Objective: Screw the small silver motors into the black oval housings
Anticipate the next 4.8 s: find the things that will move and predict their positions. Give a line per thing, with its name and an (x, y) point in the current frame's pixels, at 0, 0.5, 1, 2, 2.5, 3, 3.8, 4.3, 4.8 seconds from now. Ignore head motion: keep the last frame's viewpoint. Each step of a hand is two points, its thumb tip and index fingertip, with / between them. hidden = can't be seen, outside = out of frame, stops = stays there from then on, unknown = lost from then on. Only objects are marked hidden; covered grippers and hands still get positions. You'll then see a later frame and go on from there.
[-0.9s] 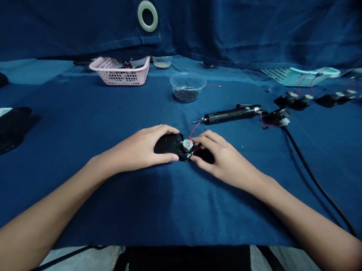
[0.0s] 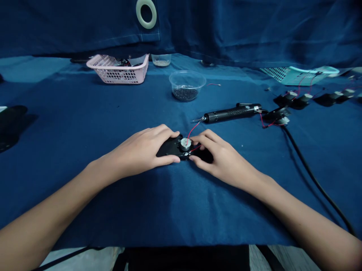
black oval housing: (168, 147) (167, 146) (167, 145) (167, 147) (166, 146) (166, 146) (166, 145) (162, 138) (166, 146)
left hand: (181, 160)/(179, 137) (179, 159)/(179, 136) (179, 156)/(180, 134) (179, 160)/(177, 136) (178, 156)/(179, 136) (175, 158)/(180, 136) (177, 156)/(180, 134) (172, 148)/(179, 125) (177, 157)/(180, 135)

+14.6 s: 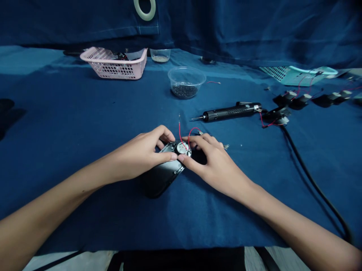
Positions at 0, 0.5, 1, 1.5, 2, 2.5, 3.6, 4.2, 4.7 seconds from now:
black oval housing: (163, 174) (177, 161) (186, 160) (187, 162) (188, 164) (192, 144) (204, 157) (207, 161) (205, 161)
silver motor with round black base and wires: (183, 149) (188, 138) (189, 136) (192, 138) (192, 138) (189, 132) (191, 132) (193, 134) (192, 135)
left hand: (180, 154)/(174, 143) (181, 143)/(173, 120) (185, 143)/(185, 131) (186, 146)/(186, 133) (186, 148)/(185, 135) (187, 141)/(177, 137) (186, 153)/(180, 119) (185, 153)/(184, 119) (185, 152)/(185, 121)
right hand: (180, 155)/(183, 142) (184, 147)/(183, 132) (190, 147)/(187, 130) (191, 148)/(188, 133) (191, 148)/(187, 132) (182, 150)/(186, 127) (199, 138)/(190, 140) (200, 141)/(191, 145) (197, 143)/(189, 147)

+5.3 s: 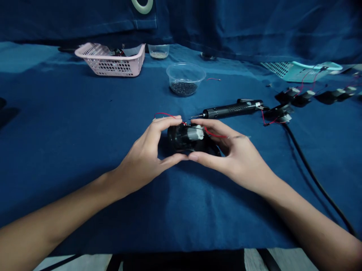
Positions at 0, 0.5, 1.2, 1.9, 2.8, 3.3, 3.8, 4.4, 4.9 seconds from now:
black oval housing: (201, 145) (199, 148) (193, 158) (195, 148) (196, 146) stops
silver motor with round black base and wires: (191, 135) (186, 134) (183, 135) (180, 138) stops
left hand: (183, 154)/(181, 122) (172, 149)/(177, 121) (173, 150)/(178, 123) (154, 147)/(166, 126) (182, 145)/(184, 137) stops
right hand: (188, 155)/(190, 123) (184, 157)/(191, 122) (189, 148)/(191, 127) (182, 158)/(187, 129) (183, 153)/(186, 135) stops

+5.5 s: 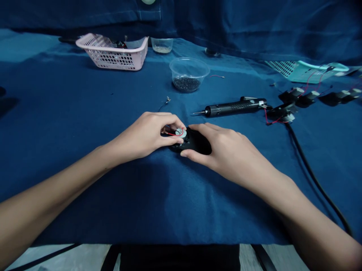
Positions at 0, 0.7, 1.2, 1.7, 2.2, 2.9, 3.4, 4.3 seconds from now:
black oval housing: (199, 142) (201, 147) (203, 148) (211, 145) (205, 147) (202, 148) stops
right hand: (186, 150)/(188, 129) (193, 153)/(189, 145) (196, 154)/(189, 144) (203, 150)/(195, 139) (198, 155)/(190, 144) (195, 156)/(188, 142) (192, 156)/(189, 144) (192, 154)/(195, 147)

